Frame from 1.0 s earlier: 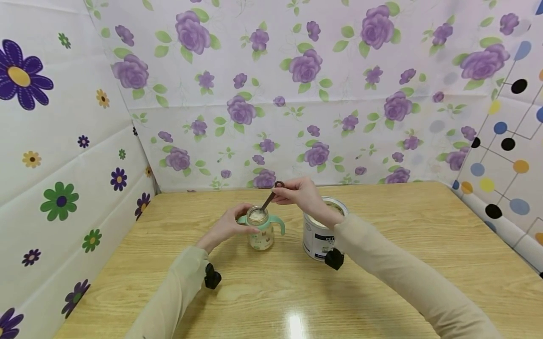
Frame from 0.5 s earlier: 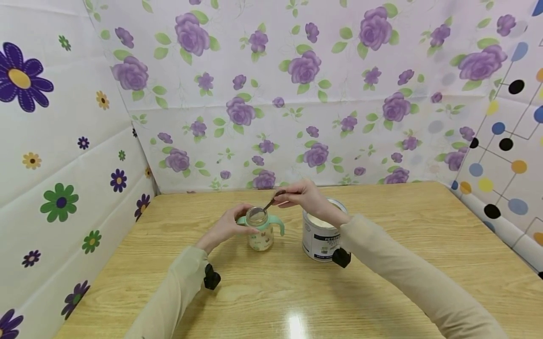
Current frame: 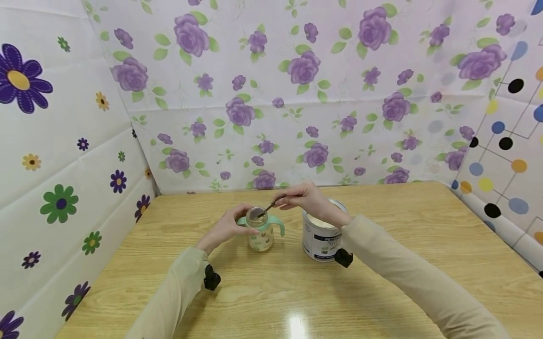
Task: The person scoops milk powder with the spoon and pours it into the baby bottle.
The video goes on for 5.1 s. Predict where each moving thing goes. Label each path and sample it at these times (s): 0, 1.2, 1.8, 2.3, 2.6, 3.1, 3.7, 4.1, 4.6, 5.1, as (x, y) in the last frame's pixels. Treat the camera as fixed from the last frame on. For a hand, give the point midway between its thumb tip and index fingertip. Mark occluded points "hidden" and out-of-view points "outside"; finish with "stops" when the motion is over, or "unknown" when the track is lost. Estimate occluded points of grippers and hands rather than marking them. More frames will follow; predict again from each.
dark brown spoon: (270, 206) (272, 195) (283, 187) (313, 175) (328, 175) (334, 186) (335, 194) (336, 197) (333, 203) (331, 208)
left hand: (256, 218) (256, 219) (254, 215) (260, 196) (277, 196) (302, 203) (312, 211) (315, 214) stops
right hand: (274, 197) (279, 184) (294, 174) (322, 165) (335, 165) (339, 175) (336, 186) (336, 190) (332, 196) (330, 197)

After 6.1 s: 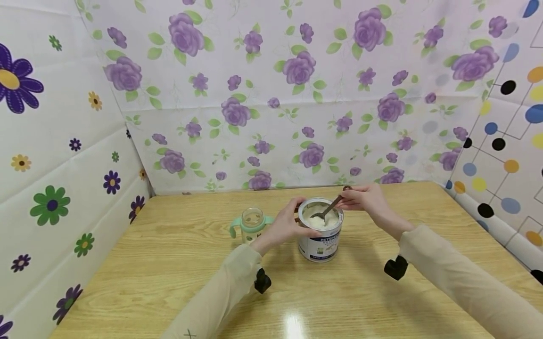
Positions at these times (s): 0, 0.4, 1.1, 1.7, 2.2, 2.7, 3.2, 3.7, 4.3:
dark brown spoon: (331, 206) (332, 203) (333, 203) (332, 204) (334, 202) (337, 198) (341, 191) (330, 182) (307, 178)
left hand: (310, 213) (310, 214) (310, 214) (310, 214) (310, 215) (309, 213) (304, 207) (281, 190) (253, 186)
right hand: (335, 192) (339, 191) (343, 192) (343, 192) (344, 191) (349, 188) (353, 183) (343, 176) (320, 170)

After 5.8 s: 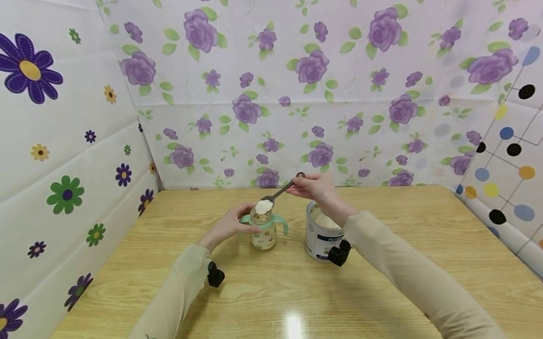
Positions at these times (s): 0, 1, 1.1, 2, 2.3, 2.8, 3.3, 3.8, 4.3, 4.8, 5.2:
dark brown spoon: (280, 192) (274, 197) (273, 198) (273, 203) (273, 205) (272, 206) (273, 206) (272, 207) (273, 204) (274, 201) (275, 198)
right hand: (289, 180) (279, 185) (278, 186) (277, 194) (277, 196) (277, 197) (278, 197) (278, 198) (277, 196) (279, 192) (281, 189)

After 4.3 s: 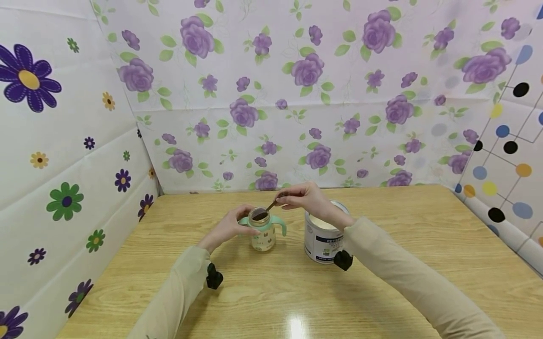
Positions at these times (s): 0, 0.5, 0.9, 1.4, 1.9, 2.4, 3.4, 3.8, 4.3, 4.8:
dark brown spoon: (271, 206) (271, 203) (273, 200) (271, 205) (274, 198) (283, 191) (327, 174) (336, 180) (338, 189) (338, 194)
left hand: (258, 219) (257, 219) (257, 219) (257, 219) (257, 219) (257, 218) (269, 192) (291, 195) (306, 206) (312, 213)
right hand: (275, 198) (276, 194) (279, 191) (278, 195) (280, 188) (291, 180) (335, 166) (343, 170) (342, 177) (341, 183)

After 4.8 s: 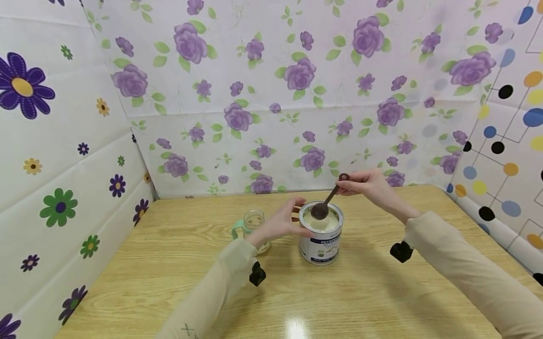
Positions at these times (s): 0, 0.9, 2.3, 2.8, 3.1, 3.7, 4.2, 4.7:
dark brown spoon: (331, 195) (331, 200) (330, 211) (331, 209) (331, 207) (331, 202) (335, 205) (335, 204)
right hand: (333, 184) (331, 188) (329, 198) (330, 197) (334, 193) (336, 188) (340, 191) (341, 191)

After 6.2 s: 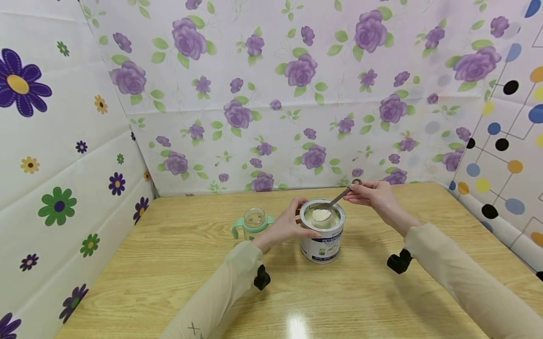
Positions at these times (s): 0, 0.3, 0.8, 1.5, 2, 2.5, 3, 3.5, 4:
dark brown spoon: (337, 199) (338, 198) (338, 194) (327, 183) (311, 179) (292, 182) (282, 187) (277, 190) (271, 193)
left hand: (311, 215) (310, 214) (296, 198) (262, 186) unknown
right hand: (344, 186) (345, 185) (345, 183) (337, 174) (321, 170) (302, 172) (292, 176) (285, 179) (279, 180)

